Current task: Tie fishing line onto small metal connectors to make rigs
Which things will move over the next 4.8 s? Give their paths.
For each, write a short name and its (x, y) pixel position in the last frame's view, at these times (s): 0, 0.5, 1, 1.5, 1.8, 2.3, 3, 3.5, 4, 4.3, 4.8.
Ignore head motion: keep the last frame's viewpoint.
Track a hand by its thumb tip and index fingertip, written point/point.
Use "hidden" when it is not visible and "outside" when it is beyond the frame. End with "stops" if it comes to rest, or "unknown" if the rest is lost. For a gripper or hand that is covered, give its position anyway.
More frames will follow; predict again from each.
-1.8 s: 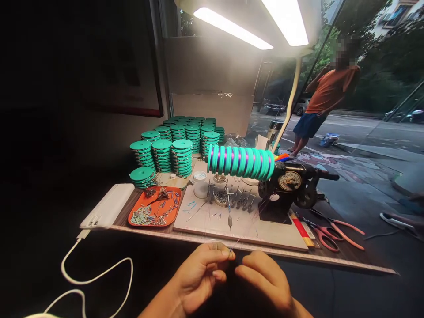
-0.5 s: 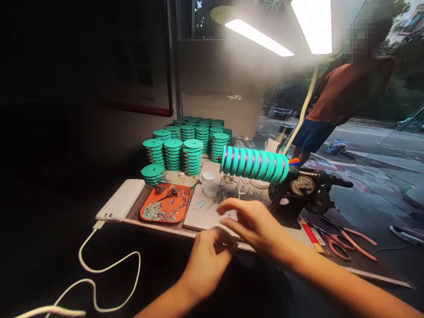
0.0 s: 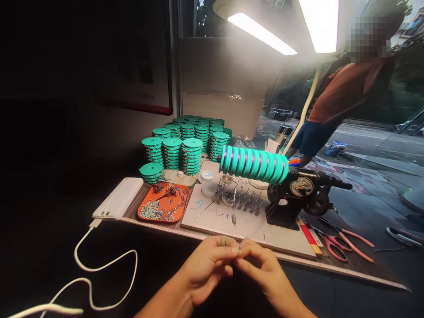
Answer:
left hand: (243, 251)/(237, 253) (224, 250)/(238, 250) (244, 252)/(237, 254) (222, 251)/(237, 246) (236, 248)/(232, 248) (227, 248)/(234, 255) (242, 253)/(234, 255) (225, 252)/(237, 252) (237, 250)/(232, 250) (243, 255)/(241, 255) (233, 247)/(232, 255)
right hand: (234, 259)/(233, 269) (211, 218)/(216, 225) (239, 264)/(232, 264) (215, 221)/(220, 227) (243, 248)/(229, 248) (232, 282)/(231, 291) (242, 276)/(233, 272) (233, 259)/(231, 270) (240, 245)/(233, 250) (240, 265)/(235, 268) (249, 255)/(247, 255)

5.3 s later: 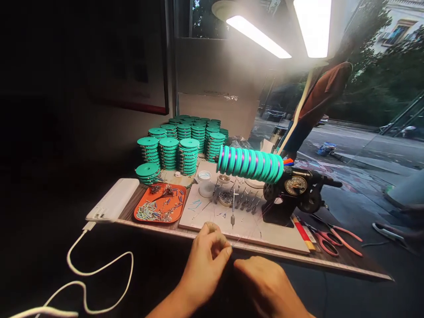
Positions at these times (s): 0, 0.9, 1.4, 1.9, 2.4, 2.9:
right hand: (243, 270)/(237, 279) (243, 274)/(236, 270) (234, 286)/(240, 295) (255, 260)/(253, 255) (244, 245)/(236, 254) (233, 245)/(236, 248)

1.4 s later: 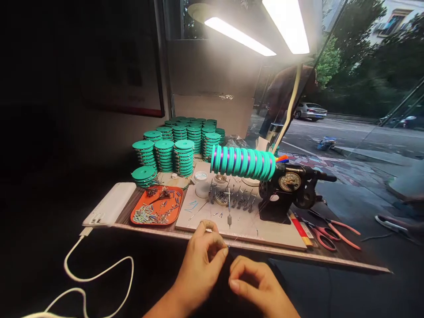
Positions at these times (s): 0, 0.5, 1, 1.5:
right hand: (228, 285)/(235, 294) (250, 259)/(246, 254) (237, 244)/(231, 254) (227, 244)/(231, 247)

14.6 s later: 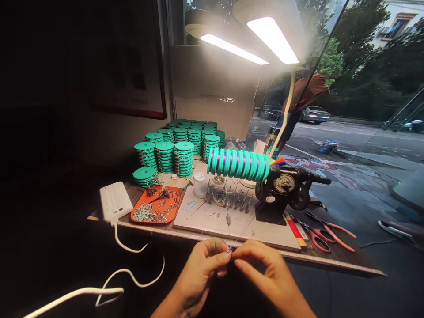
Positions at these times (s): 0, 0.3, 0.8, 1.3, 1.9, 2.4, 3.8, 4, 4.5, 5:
small metal swivel connector: (231, 251) (231, 251) (229, 253) (232, 243) (225, 241) hidden hidden hidden hidden hidden
fishing line with grey sinker: (228, 219) (228, 219) (228, 219) (226, 218) (222, 217) (205, 215) (208, 213) (206, 213) (210, 207) (219, 216)
thin metal needle tool: hidden hidden hidden hidden hidden hidden (218, 237) (208, 246) (204, 237) (201, 230)
left hand: (235, 254)/(230, 254) (236, 253)/(230, 255) (232, 257)/(229, 255) (236, 242)/(230, 251) (232, 241)/(223, 247) (201, 240)/(192, 244) (204, 231)/(205, 234) (205, 235)/(205, 238) (178, 230)/(184, 238) (201, 233)/(203, 239)
right hand: (235, 258)/(231, 260) (234, 254)/(232, 264) (229, 257)/(228, 266) (247, 229)/(243, 239) (242, 233)/(239, 241) (194, 222)/(188, 221) (230, 230)/(228, 230) (220, 253)/(214, 252) (212, 229)/(229, 250) (218, 243)/(221, 259)

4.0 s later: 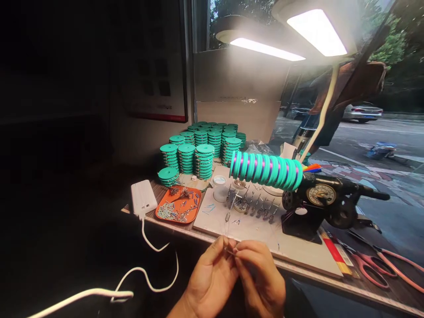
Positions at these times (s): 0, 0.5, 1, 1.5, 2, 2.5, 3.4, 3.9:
fishing line with grey sinker: (227, 216) (232, 211) (241, 221) (238, 221) (236, 221) (238, 222) stops
thin metal needle tool: (230, 251) (226, 241) (222, 233) (226, 245) (228, 246) (228, 244) hidden hidden
left hand: (226, 238)/(226, 241) (200, 231)/(206, 238) (223, 236)/(224, 242) (228, 246)/(227, 256) (227, 248)/(226, 258) (234, 247)/(231, 235) (228, 239)/(230, 251) (230, 238)/(231, 249)
right hand: (243, 261)/(236, 259) (235, 234)/(253, 259) (240, 249)/(243, 266) (235, 247)/(243, 268) (235, 246)/(241, 267) (238, 252)/(243, 263) (242, 238)/(247, 253) (244, 240)/(247, 255)

